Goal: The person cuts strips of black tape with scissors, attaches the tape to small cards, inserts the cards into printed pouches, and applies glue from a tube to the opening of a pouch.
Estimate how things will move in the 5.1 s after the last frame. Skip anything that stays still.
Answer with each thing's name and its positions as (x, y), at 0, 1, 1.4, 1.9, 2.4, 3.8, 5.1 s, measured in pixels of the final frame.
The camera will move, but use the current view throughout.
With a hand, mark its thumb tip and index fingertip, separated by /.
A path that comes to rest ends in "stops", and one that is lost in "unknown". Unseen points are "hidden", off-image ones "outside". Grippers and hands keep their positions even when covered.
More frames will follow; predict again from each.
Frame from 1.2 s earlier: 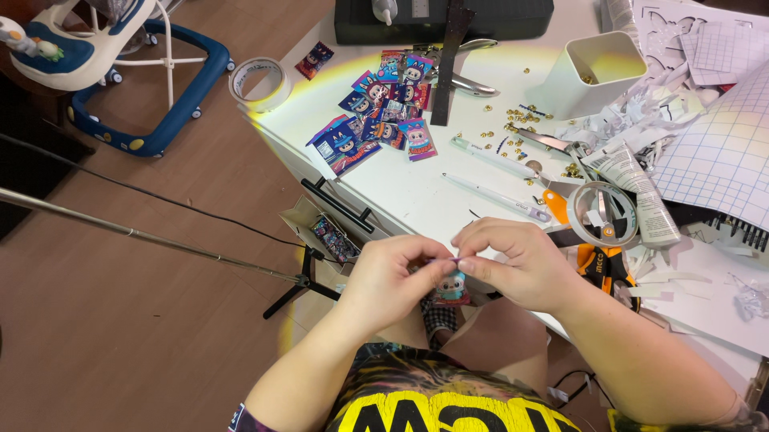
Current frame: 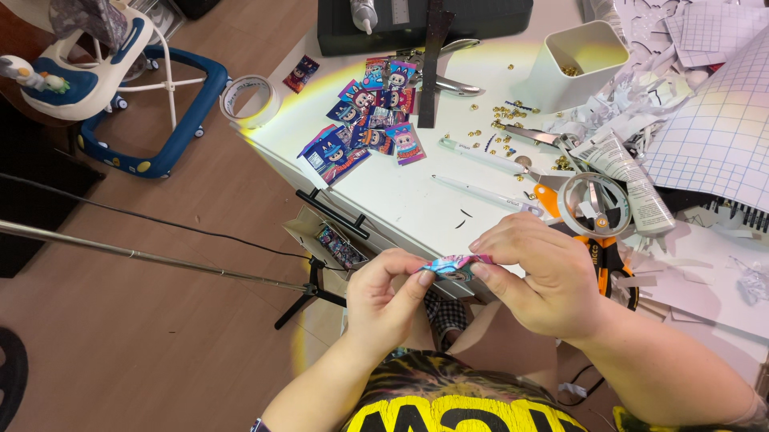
blue and pink cartoon pouch: (457, 265) (453, 265) (457, 275) (449, 268) (447, 257) (453, 277) (440, 266)
left hand: (430, 274)/(425, 269) (425, 273)/(421, 266) (430, 276)/(428, 270) (434, 274)/(430, 268) (438, 276)/(423, 242) (443, 278)/(437, 275) (426, 276)/(420, 250)
right hand: (475, 260)/(478, 270) (474, 265)/(482, 258) (483, 263)/(489, 270) (449, 269)/(450, 252) (470, 252)/(466, 250) (459, 273)/(458, 270) (464, 271)/(464, 271)

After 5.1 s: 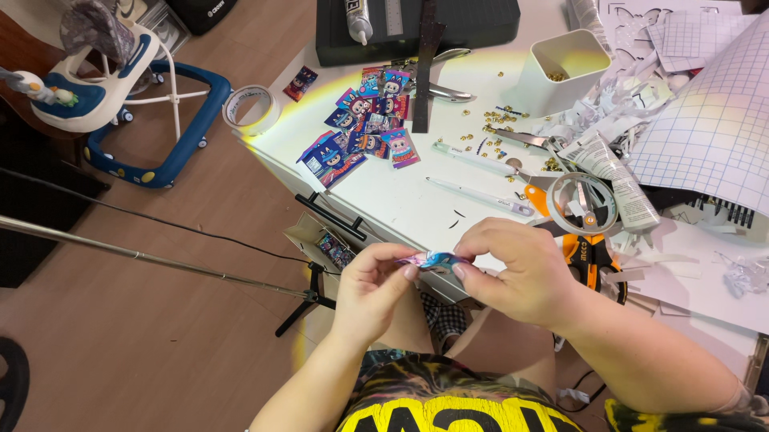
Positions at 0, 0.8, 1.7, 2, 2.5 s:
blue and pink cartoon pouch: (434, 260) (435, 269) (438, 249) (436, 253) (425, 230)
left hand: (420, 271)/(415, 246) (422, 262)/(424, 267) (419, 241)/(419, 243) (420, 243)/(420, 243) (407, 238)/(404, 221)
right hand: (457, 264)/(456, 264) (447, 265)/(450, 261) (428, 262)/(430, 227) (434, 252)/(430, 236) (427, 241)/(429, 211)

